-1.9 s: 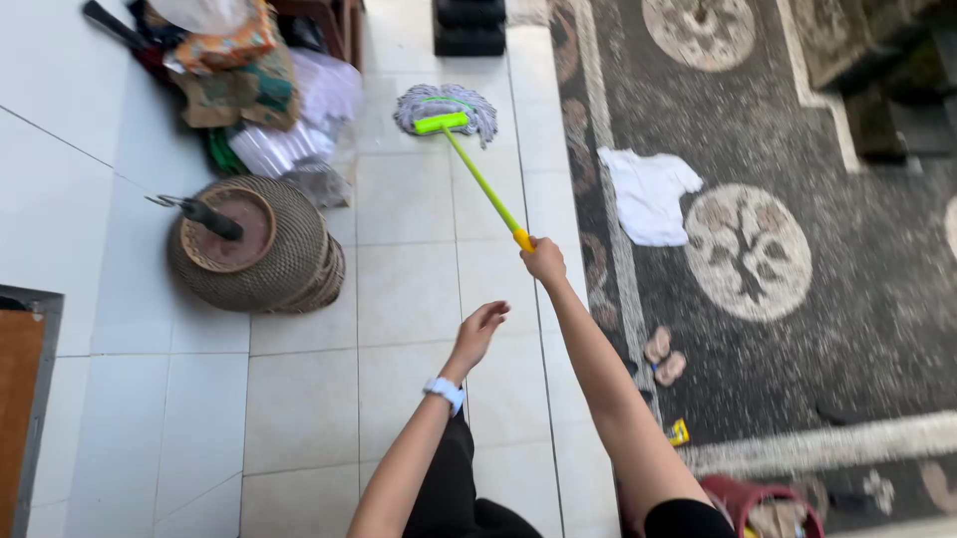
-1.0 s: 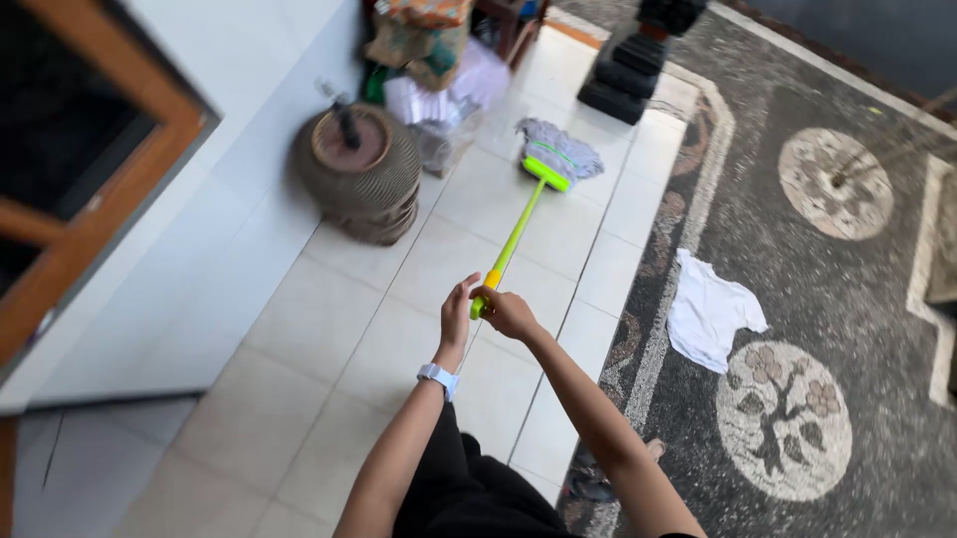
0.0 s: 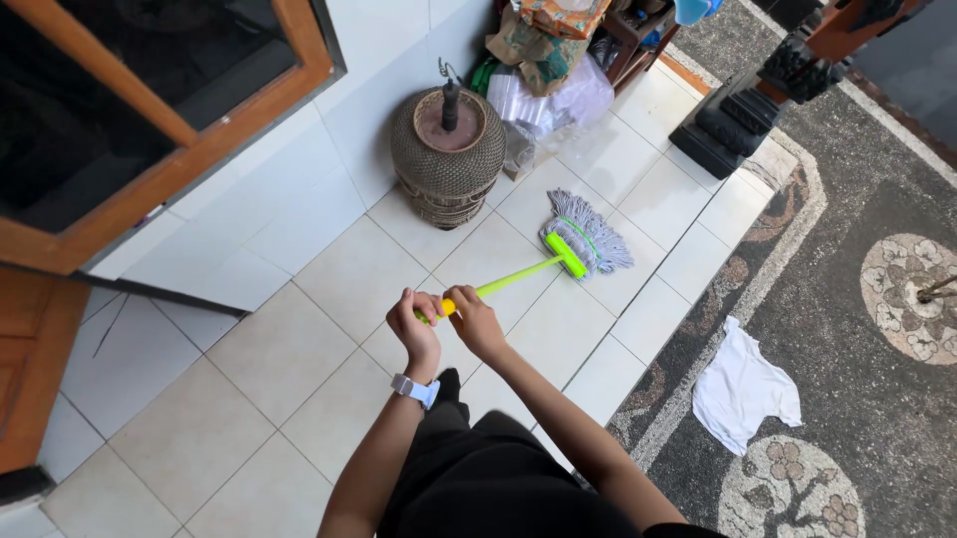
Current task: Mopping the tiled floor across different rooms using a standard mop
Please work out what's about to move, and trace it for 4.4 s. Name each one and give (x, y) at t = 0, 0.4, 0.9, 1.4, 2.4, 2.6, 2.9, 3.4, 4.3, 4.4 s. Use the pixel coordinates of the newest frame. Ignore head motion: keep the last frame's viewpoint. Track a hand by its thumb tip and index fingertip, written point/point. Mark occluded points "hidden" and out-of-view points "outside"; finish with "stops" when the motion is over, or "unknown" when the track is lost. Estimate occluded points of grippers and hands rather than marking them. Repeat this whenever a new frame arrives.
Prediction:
green-handled string mop: (520, 275) (566, 225) (669, 148) (668, 138) (443, 362) (430, 379) (445, 343) (527, 247) (432, 382) (385, 442)
left hand: (408, 288)/(427, 322) (483, 232)/(497, 262) (646, 174)/(635, 175) (612, 155)/(618, 159) (233, 482)/(261, 518) (237, 504)/outside (259, 439)/(286, 468) (417, 302)/(443, 309) (255, 533)/outside outside
right hand: (450, 315)/(444, 299) (497, 263)/(496, 249) (620, 195)/(615, 183) (621, 184)/(616, 169) (357, 430)/(342, 426) (358, 446)/(344, 442) (371, 404)/(358, 399) (479, 296)/(468, 291) (369, 464)/(358, 456) (320, 534)/(306, 525)

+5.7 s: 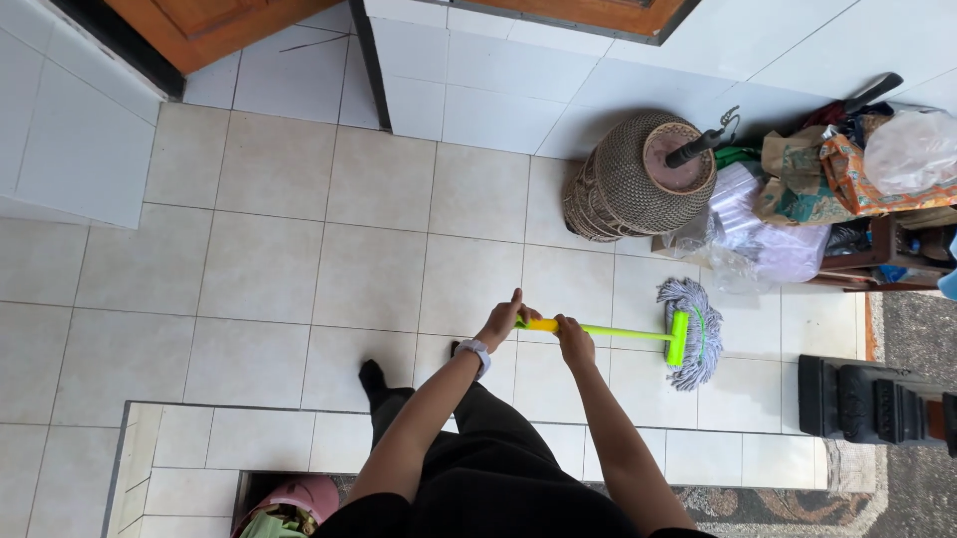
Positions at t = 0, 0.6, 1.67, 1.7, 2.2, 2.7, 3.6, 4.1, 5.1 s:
green-handled string mop: (619, 332) (424, 300) (392, 245) (401, 246) (408, 250) (199, 248) (133, 204) (280, 146) (367, 147)
left hand: (527, 285)/(538, 322) (236, 257)/(265, 288) (197, 201)/(228, 234) (217, 201)/(246, 233) (241, 214)/(258, 250) outside outside (130, 108)/(151, 136) (239, 142)/(242, 184)
right hand: (555, 331)/(553, 322) (350, 297)/(344, 286) (324, 251)/(320, 238) (336, 251)/(332, 238) (356, 260)/(352, 250) (139, 266)/(122, 250) (77, 232)/(63, 221) (262, 164)/(252, 150) (336, 190)/(329, 182)

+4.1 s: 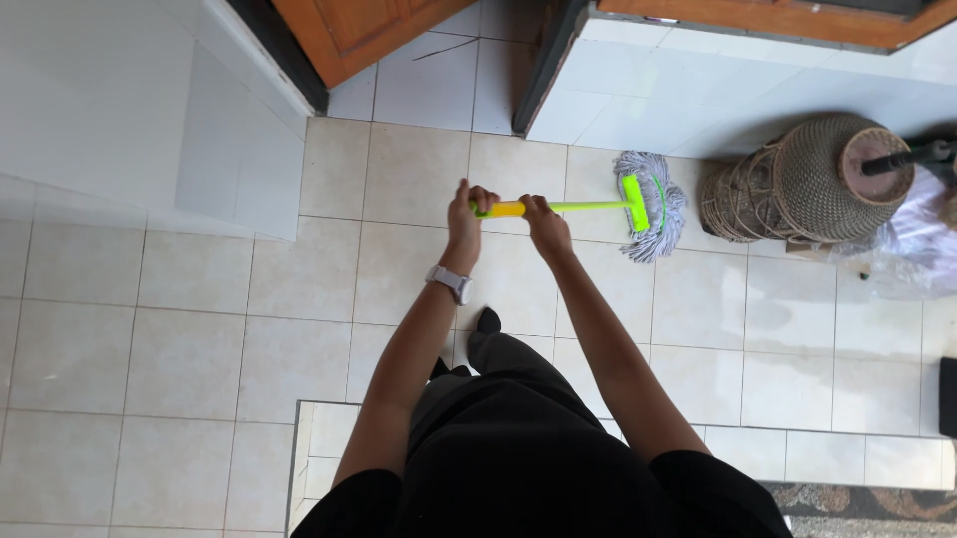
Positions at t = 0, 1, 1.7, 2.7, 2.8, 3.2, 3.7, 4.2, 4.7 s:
green-handled string mop: (577, 206) (655, 203) (659, 171) (522, 405) (517, 413) (555, 395) (652, 291) (623, 384) (587, 411)
left hand: (459, 179)/(482, 207) (557, 209)/(557, 248) (578, 179)/(578, 197) (444, 493)/(461, 496) (433, 500)/(445, 500) (471, 479)/(476, 479) (576, 321)/(584, 343) (538, 464)/(544, 481) (485, 484)/(495, 498)
right hand: (530, 215)/(519, 202) (589, 236)/(582, 228) (562, 204)/(577, 191) outside outside outside (577, 378)/(552, 372) outside outside

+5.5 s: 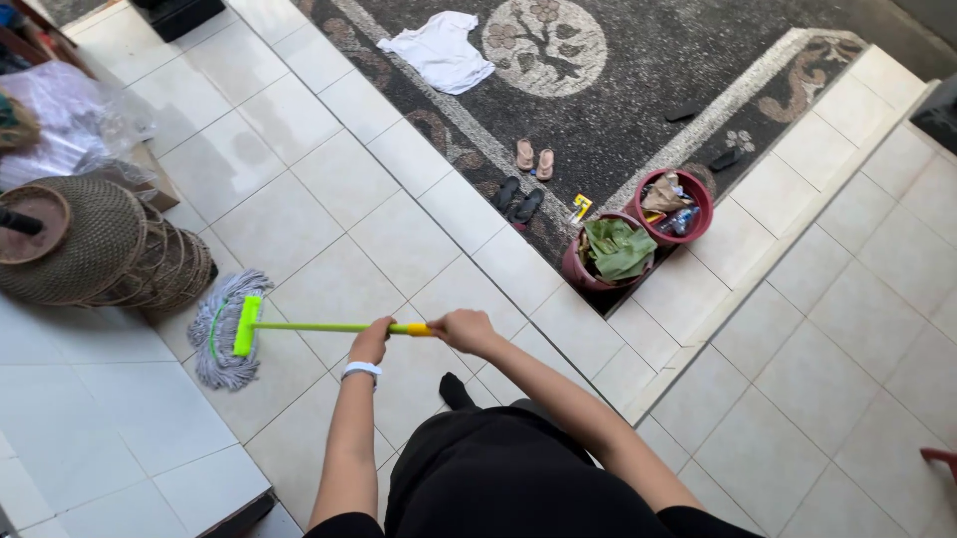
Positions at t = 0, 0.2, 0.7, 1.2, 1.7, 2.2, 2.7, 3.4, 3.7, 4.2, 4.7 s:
green-handled string mop: (313, 327) (346, 338) (566, 359) (574, 371) (466, 344) (630, 423) (619, 405) (373, 278) (378, 286) (514, 378) (451, 298)
left hand: (385, 333)/(396, 318) (428, 346)/(445, 336) (661, 397)/(675, 385) (638, 410)/(656, 402) (516, 385)/(532, 378) (700, 487)/(720, 484) (697, 474)/(715, 476) (411, 325)/(432, 318) (441, 345)/(459, 346) (594, 491)/(602, 486) (512, 369)/(531, 366)
right hand: (428, 334)/(425, 328) (489, 349)/(482, 342) (782, 405)/(777, 422) (756, 464)/(755, 441) (580, 426)/(576, 412) outside outside (453, 356)/(456, 346) (492, 387)/(496, 379) outside (574, 425)/(582, 414)

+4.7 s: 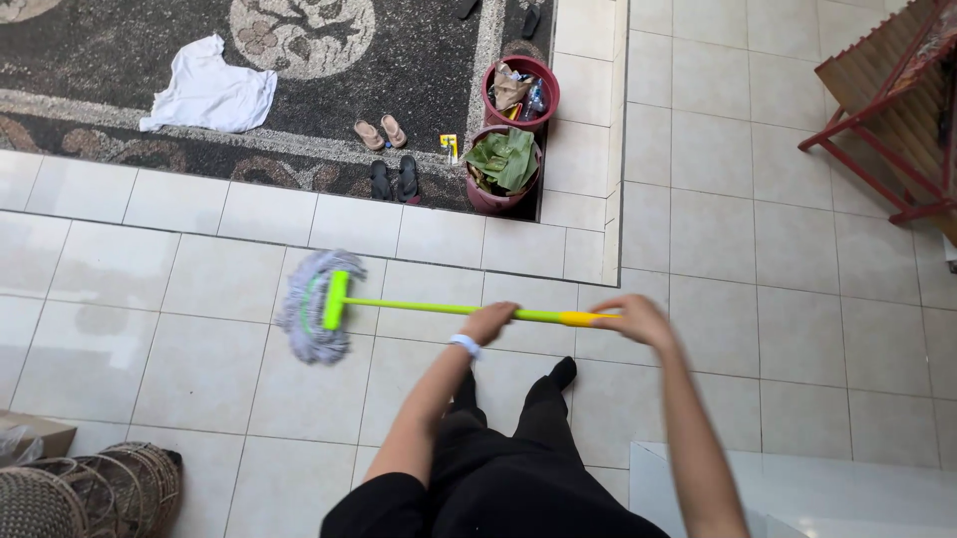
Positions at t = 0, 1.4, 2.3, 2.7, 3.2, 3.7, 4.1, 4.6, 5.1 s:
green-handled string mop: (419, 306) (684, 312) (566, 318) (724, 301) (800, 284) (754, 265) (665, 275) (729, 295) (879, 299)
left hand: (509, 319)/(521, 306) (766, 341)/(767, 333) (616, 330)/(618, 319) (781, 325)/(781, 310) (867, 304)/(865, 294) (790, 271)/(801, 261) (694, 279)/(701, 265) (764, 301)/(767, 293) (934, 311)/(937, 300)
right hand: (594, 326)/(592, 312) (944, 351)/(936, 337) (726, 335)/(716, 325) outside/(945, 310) outside outside (810, 257)/(804, 258) (931, 287)/(914, 289) outside

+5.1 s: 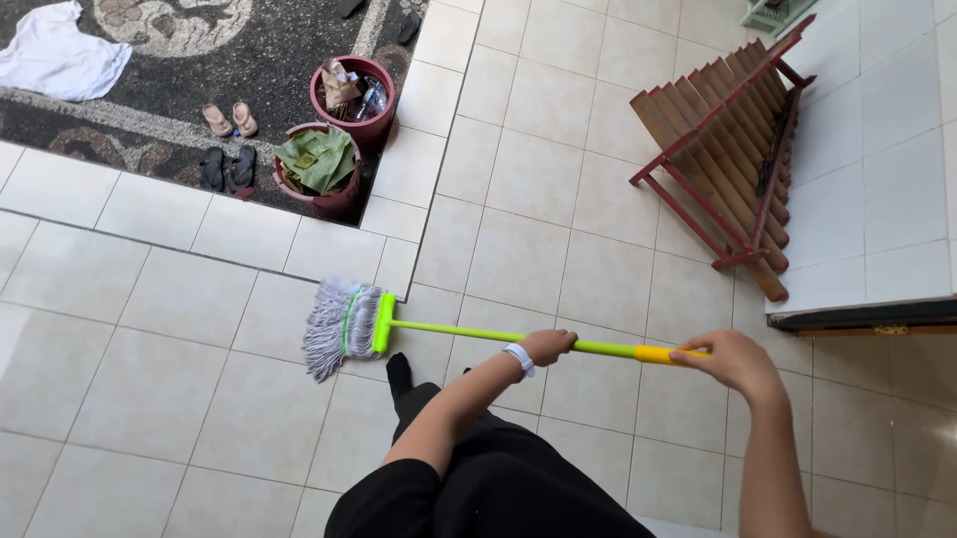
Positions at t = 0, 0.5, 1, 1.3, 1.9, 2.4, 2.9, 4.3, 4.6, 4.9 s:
green-handled string mop: (470, 332) (426, 317) (248, 324) (196, 359) (372, 329) (434, 323) (307, 376) (419, 360) (416, 359) (368, 385)
left hand: (565, 353)/(572, 342) (528, 329)/(530, 312) (345, 314)/(342, 296) (287, 359)/(291, 344) (467, 303)/(466, 299) (532, 290)/(528, 274) (394, 320)/(386, 303) (499, 295)/(491, 293) (487, 299)/(483, 292) (431, 314)/(425, 303)
right hand: (671, 355)/(674, 353) (614, 315)/(618, 306) (389, 291)/(395, 283) (342, 352)/(341, 339) (541, 282)/(537, 269) (614, 263)/(606, 245) (442, 285)/(436, 268) (577, 266)/(565, 245) (559, 261)/(552, 237) (486, 261)/(473, 242)

